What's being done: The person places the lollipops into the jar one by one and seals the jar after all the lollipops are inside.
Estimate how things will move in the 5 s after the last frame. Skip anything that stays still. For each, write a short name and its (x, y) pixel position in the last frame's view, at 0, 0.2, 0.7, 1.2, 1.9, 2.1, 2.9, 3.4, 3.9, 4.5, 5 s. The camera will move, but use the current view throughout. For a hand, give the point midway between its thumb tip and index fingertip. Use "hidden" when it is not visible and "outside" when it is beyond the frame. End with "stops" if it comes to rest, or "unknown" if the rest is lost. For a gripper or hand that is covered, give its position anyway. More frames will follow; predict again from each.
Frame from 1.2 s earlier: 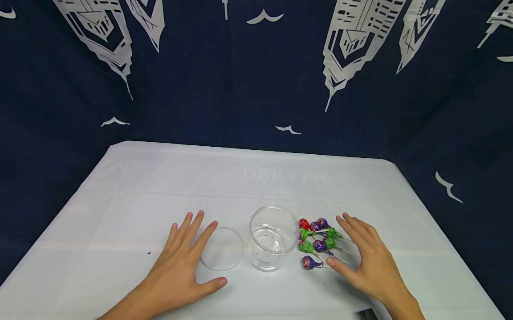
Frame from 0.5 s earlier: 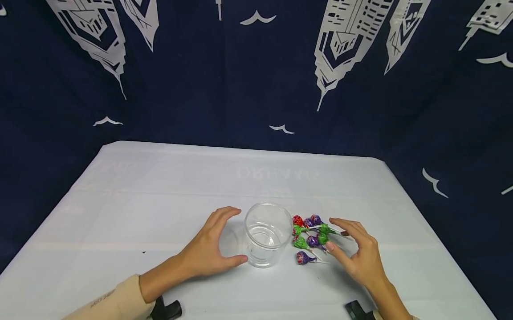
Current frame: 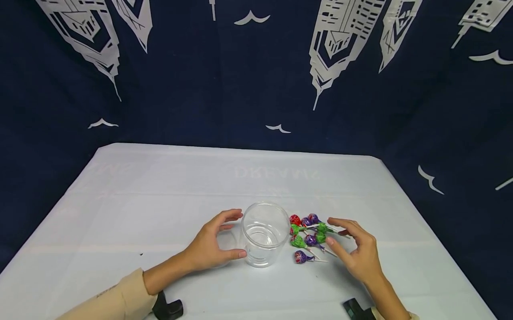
purple lollipop: (301, 257) (301, 257) (301, 257) (301, 257) (301, 257) (301, 255) (301, 257) (306, 251) (312, 237) (304, 218) (278, 215)
right hand: (333, 229) (333, 230) (331, 232) (329, 236) (323, 263) (324, 263) (327, 265) (332, 260) (341, 246) (334, 230) (309, 224)

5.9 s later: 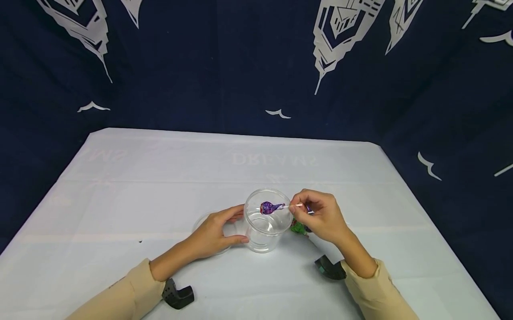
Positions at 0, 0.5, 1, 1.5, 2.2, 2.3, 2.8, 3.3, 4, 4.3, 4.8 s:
purple lollipop: (269, 208) (259, 229) stops
right hand: (298, 209) (293, 204) (301, 226) (292, 239) (323, 221) (329, 218) (345, 214) (344, 212) (341, 218) stops

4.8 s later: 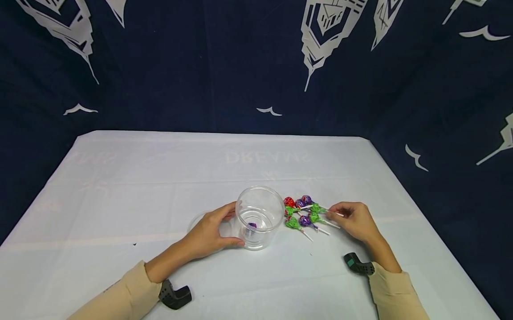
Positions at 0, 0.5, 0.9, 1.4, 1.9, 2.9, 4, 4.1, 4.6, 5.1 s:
green lollipop: (317, 209) (319, 209) (321, 207) (323, 203) (320, 202) (308, 196) (291, 189) (288, 189) (276, 190) (273, 201)
right hand: (334, 215) (337, 213) (339, 212) (341, 207) (339, 206) (327, 200) (310, 191) (309, 191) (296, 188) (288, 192)

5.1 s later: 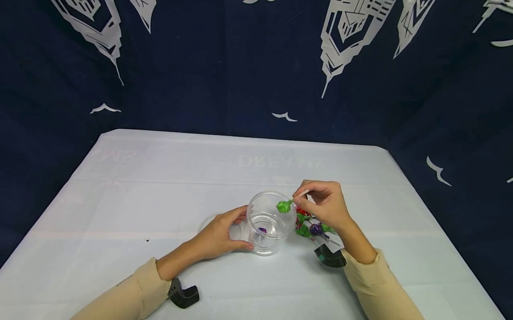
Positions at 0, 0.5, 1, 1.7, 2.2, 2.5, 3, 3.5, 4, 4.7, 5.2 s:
green lollipop: (285, 206) (277, 225) stops
right hand: (300, 199) (307, 199) (316, 201) (333, 213) (340, 218) (342, 220) (345, 225) (345, 231) (345, 235) stops

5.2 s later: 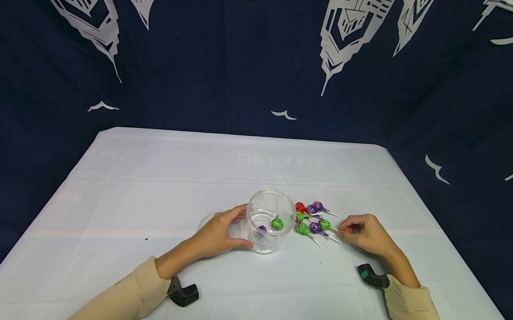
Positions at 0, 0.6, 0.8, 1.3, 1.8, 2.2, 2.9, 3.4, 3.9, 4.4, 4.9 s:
green lollipop: (325, 225) (325, 224) (326, 224) (328, 220) (326, 214) (324, 208) (312, 198) (301, 195) (290, 200) (280, 205) (274, 220)
right hand: (344, 235) (344, 233) (345, 231) (349, 227) (347, 222) (344, 216) (334, 202) (323, 197) (312, 199) (302, 202) (306, 203)

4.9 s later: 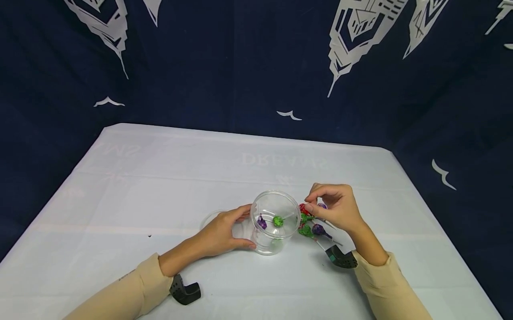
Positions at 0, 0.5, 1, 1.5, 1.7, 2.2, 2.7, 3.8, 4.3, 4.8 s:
right hand: (311, 205) (318, 210) (330, 215) (338, 220) (339, 219) (342, 218) (346, 216) (342, 216) stops

